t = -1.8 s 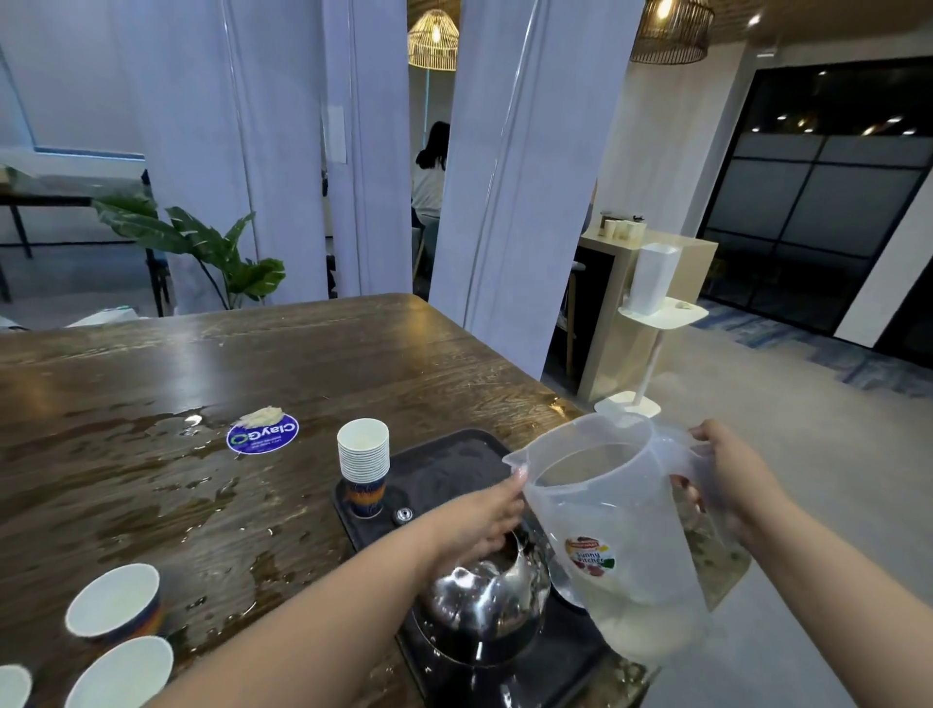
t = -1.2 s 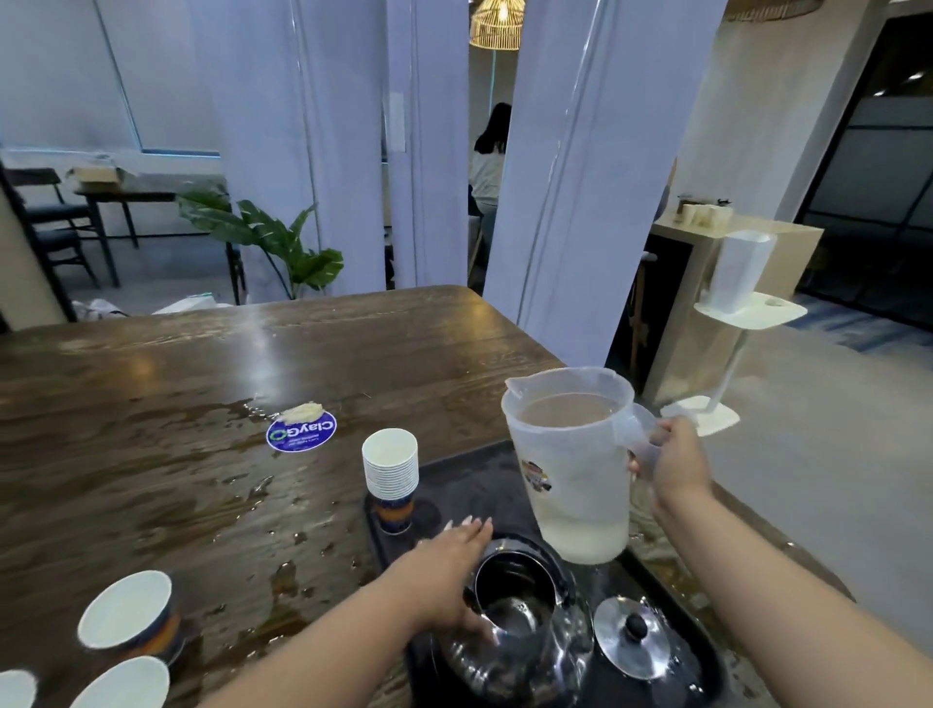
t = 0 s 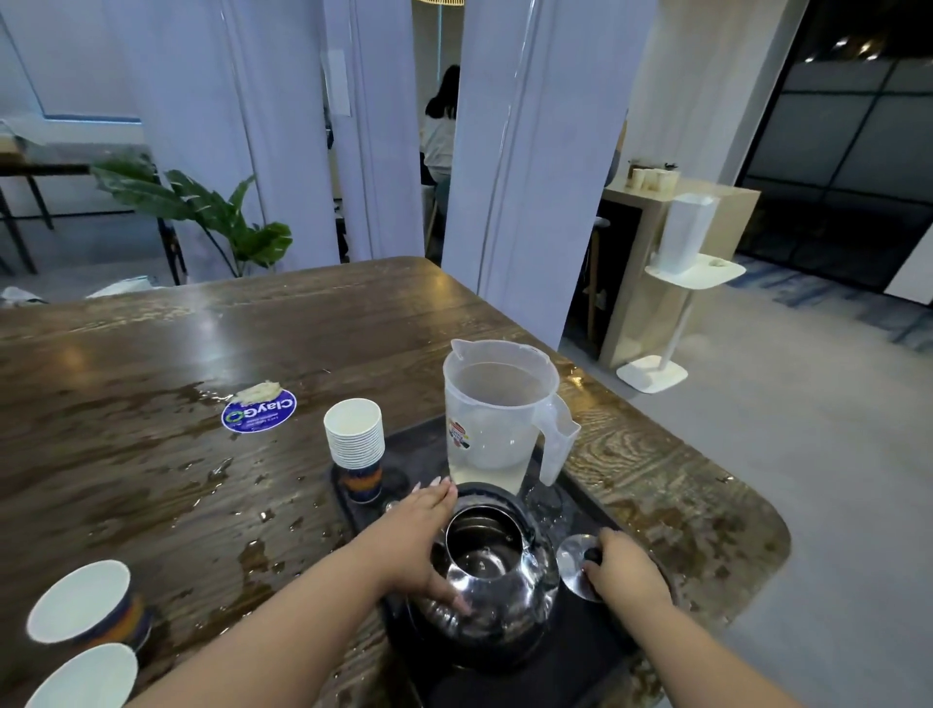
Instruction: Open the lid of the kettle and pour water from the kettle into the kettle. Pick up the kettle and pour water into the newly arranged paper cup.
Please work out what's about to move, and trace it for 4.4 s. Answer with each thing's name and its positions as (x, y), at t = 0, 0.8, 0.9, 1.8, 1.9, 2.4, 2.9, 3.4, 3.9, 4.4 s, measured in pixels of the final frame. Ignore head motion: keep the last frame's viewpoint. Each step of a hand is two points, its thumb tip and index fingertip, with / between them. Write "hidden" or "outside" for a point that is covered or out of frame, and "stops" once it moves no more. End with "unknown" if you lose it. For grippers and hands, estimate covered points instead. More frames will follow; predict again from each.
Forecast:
steel kettle: (488, 577) (488, 577) (488, 577) (488, 577) (488, 577) (488, 577) (483, 583) (484, 592) (482, 598) (446, 576)
steel kettle lid with black knob: (585, 565) (482, 536) (481, 536) (478, 539) (478, 539) (477, 540) (485, 544) (484, 554) (485, 556) (455, 534)
left hand: (481, 609)/(459, 470) (471, 586)/(456, 469) (471, 586)/(454, 469) (479, 581)/(459, 469) (479, 580)/(459, 468) (477, 581)/(459, 470) (476, 535)/(459, 468) (471, 563)/(457, 483) (440, 559)/(446, 484) (172, 571)/(178, 526)
right hand: (584, 556)/(598, 553) (482, 522)/(493, 514) (479, 523)/(491, 513) (470, 531)/(476, 490) (468, 531)/(475, 507) (467, 532)/(476, 512) (522, 526)/(523, 513) (486, 512)/(495, 512) (485, 501)/(521, 528) (457, 482)/(483, 513)

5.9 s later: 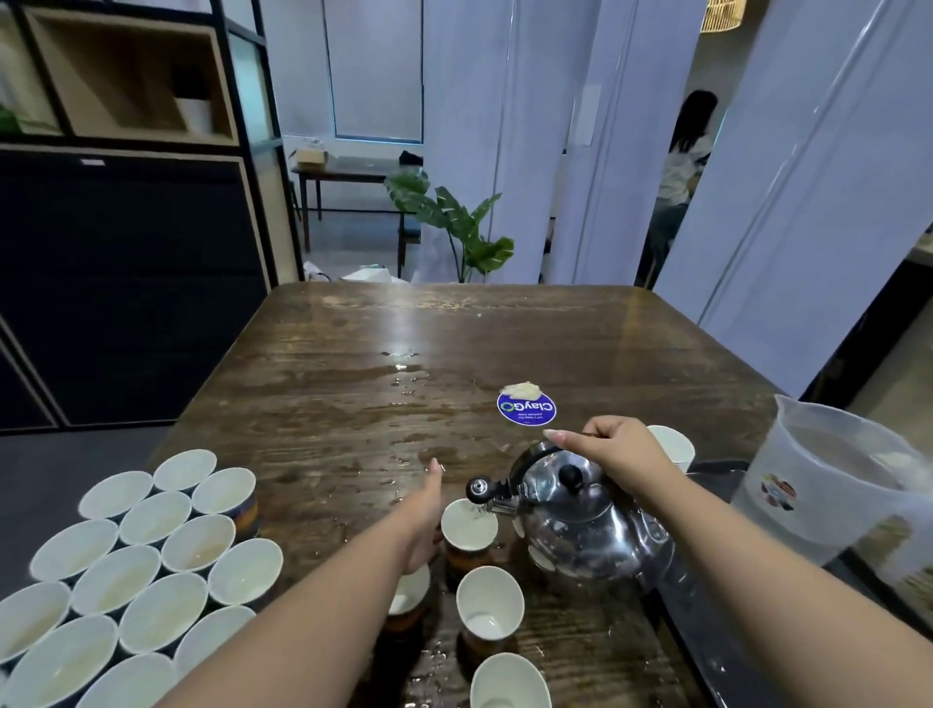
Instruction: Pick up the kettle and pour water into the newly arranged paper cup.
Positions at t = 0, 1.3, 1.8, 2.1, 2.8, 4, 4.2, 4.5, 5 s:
steel kettle: (586, 521) (610, 557) (639, 601) (651, 599) (651, 612) outside outside outside outside
steel kettle lid with black knob: (569, 485) (594, 511) (613, 552) (623, 548) (630, 563) (679, 664) (684, 681) outside outside
left hand: (438, 457)/(448, 492) (436, 500)/(481, 536) (445, 525)/(486, 570) (442, 532)/(488, 574) (443, 553)/(482, 599) (451, 584)/(483, 645) (461, 598)/(494, 649) outside outside
right hand: (546, 434)/(605, 446) (570, 456)/(632, 470) (575, 493)/(640, 503) (582, 489)/(643, 499) (596, 493)/(662, 510) (627, 575)/(689, 601) (631, 578)/(708, 614) (673, 599)/(749, 642) outside

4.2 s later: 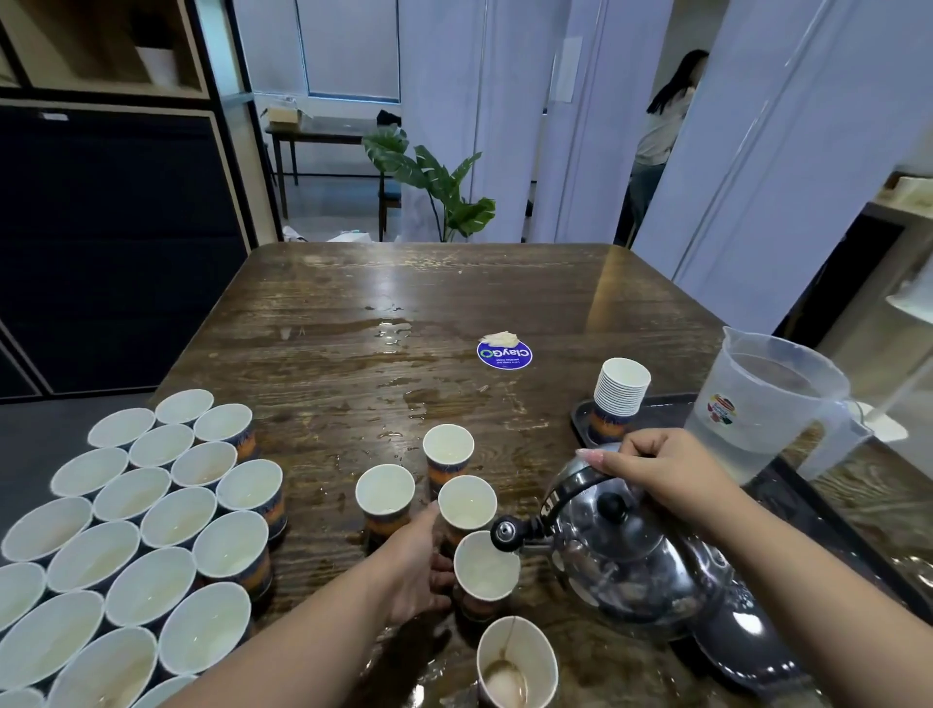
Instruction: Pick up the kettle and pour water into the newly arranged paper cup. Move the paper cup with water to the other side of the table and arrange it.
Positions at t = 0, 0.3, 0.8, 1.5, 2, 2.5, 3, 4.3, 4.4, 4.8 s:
steel kettle: (631, 552) (634, 569) (679, 647) (681, 642) (690, 632) (695, 639) (783, 587) (710, 529) stops
steel kettle lid with black knob: (612, 514) (624, 530) (676, 616) (691, 642) (713, 639) (733, 633) (815, 558) (807, 558) hidden hidden
paper cup with stained inside: (516, 667) (516, 667) (515, 675) (521, 680) (523, 676) (540, 673) (597, 629) (363, 508) (330, 487) (259, 404)
left hand: (442, 498)/(472, 541) (433, 593)/(437, 597) outside/(490, 642) outside/(523, 637) outside/(524, 623) outside/(532, 631) (593, 668)/(586, 590) (396, 533)/(371, 467) (370, 517)/(350, 455) (283, 447)/(264, 386)
right hand: (579, 453)/(639, 477) (610, 462)/(668, 493) (657, 529)/(709, 563) (616, 539)/(692, 571) (623, 536)/(695, 567) (677, 522)/(740, 559) (853, 484)/(838, 497) (394, 587)/(405, 443) (326, 578)/(342, 438) (248, 465)/(278, 393)

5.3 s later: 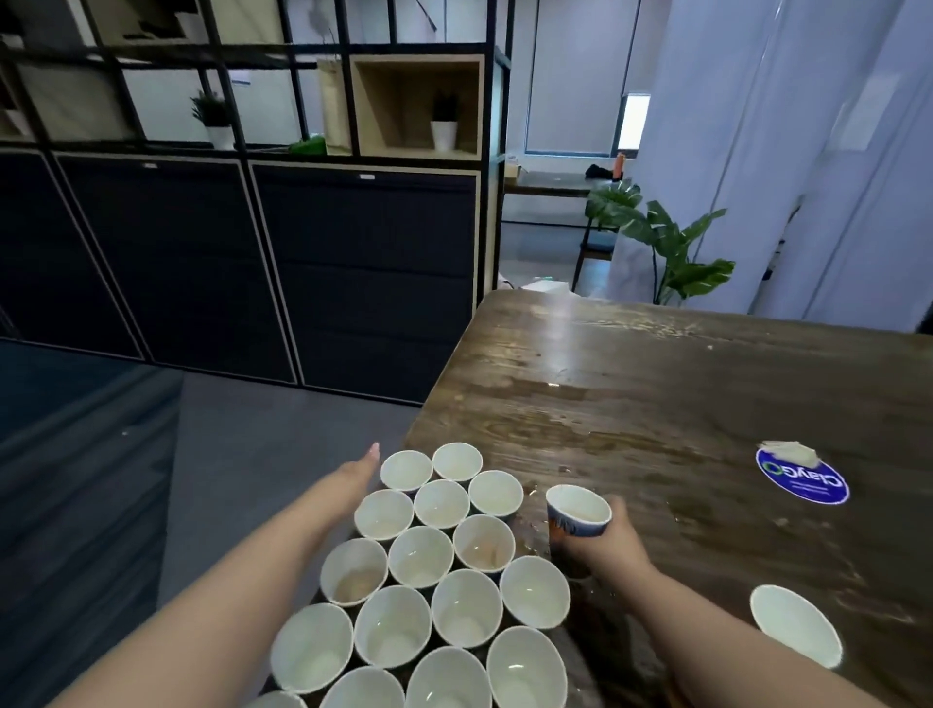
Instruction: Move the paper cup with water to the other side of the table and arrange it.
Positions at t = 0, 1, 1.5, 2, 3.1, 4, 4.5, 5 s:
blue and orange paper cup: outside outside outside outside (723, 518) (552, 483) (541, 483) (541, 483)
paper cup with stained inside: (576, 521) (540, 529) stops
left hand: (376, 443)/(369, 462) (366, 470)/(371, 496) (473, 512)/(479, 492) outside/(666, 593) (498, 459)/(476, 433) (373, 453)/(372, 484) (387, 447)/(371, 445) (629, 532)/(632, 512)
right hand: (549, 540)/(587, 508) (559, 562)/(556, 522) (747, 645)/(731, 610) outside (706, 540)/(741, 493) (559, 442)/(569, 467) (588, 442)/(584, 463) (817, 598)/(819, 577)

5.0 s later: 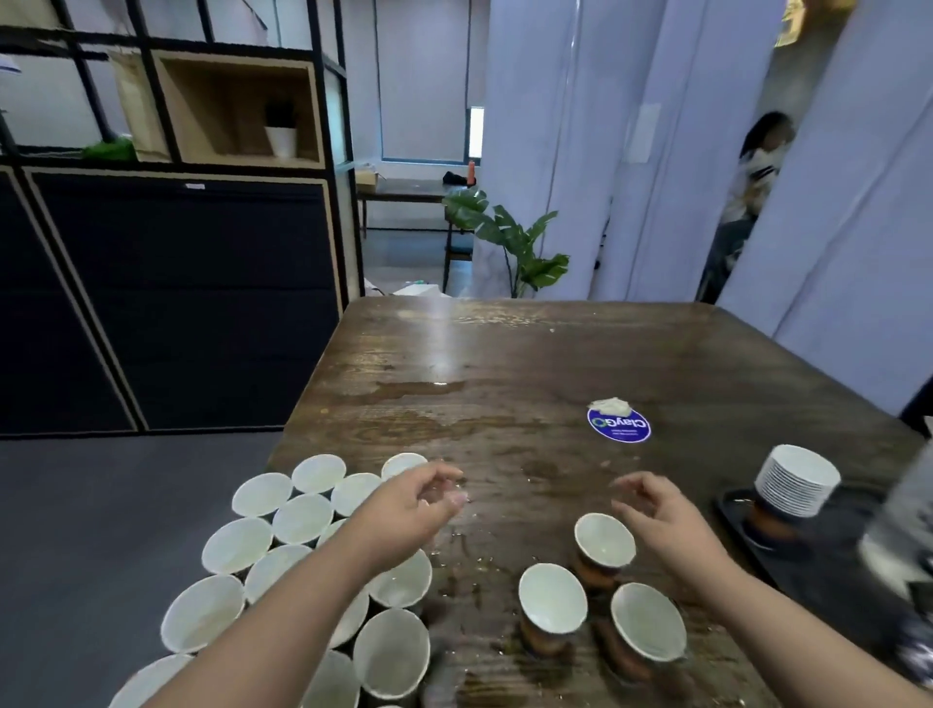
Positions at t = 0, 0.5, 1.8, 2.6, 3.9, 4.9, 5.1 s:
blue and orange paper cup: (602, 549) (602, 549) hidden (490, 584) (454, 554) stops
blue and orange paper cup: (644, 631) (644, 631) (636, 564) (600, 545) (451, 500) stops
blue and orange paper cup: (551, 609) (558, 599) (608, 682) stops
left hand: (464, 498)/(467, 480) (608, 625)/(594, 546) (635, 627)/(615, 537) (533, 600)/(482, 568) (487, 558)/(469, 581) outside/(583, 603) outside/(615, 610)
right hand: (610, 513)/(609, 497) (671, 633)/(666, 558) (610, 613)/(620, 520) (587, 589)/(595, 523) (473, 533)/(462, 509) (680, 596)/(673, 585) (748, 585)/(738, 572)

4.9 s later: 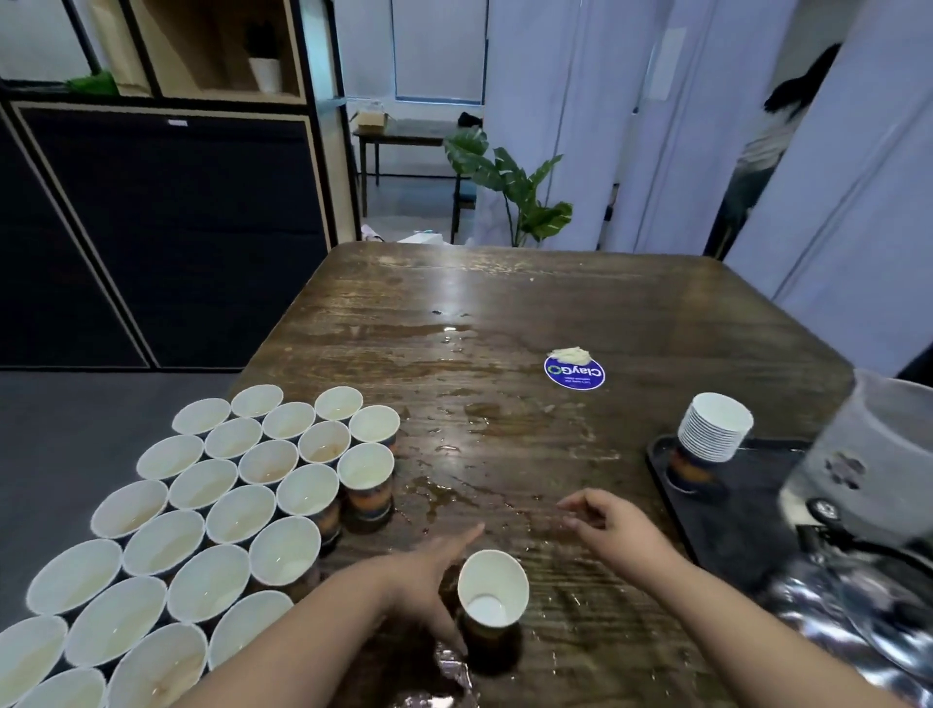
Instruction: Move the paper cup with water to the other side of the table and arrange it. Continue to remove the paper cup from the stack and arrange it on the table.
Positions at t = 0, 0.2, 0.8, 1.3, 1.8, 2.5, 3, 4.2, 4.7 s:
blue and orange paper cup: (493, 597) (498, 588) (522, 490) (536, 485) stops
stack of paper cups: (707, 439) (707, 439) (705, 442) (713, 444) (660, 481) (524, 559) (452, 526) stops
blue and orange paper cup: hidden hidden hidden hidden hidden (531, 572) (526, 548) (447, 594) (447, 594)
left hand: (460, 655)/(480, 524) (502, 648)/(508, 532) (549, 514)/(503, 443) (567, 506)/(504, 436) (642, 533)/(607, 446) (527, 612)/(542, 527) (474, 569)/(449, 469) (470, 548)/(450, 487) (469, 550)/(464, 509)
right hand: (561, 522)/(557, 512) (621, 515)/(618, 503) (714, 432)/(729, 416) (719, 431)/(739, 439) (673, 465)/(692, 472) (525, 573)/(525, 568) (579, 526)/(577, 525) (479, 515)/(481, 513) (473, 492)/(481, 501)

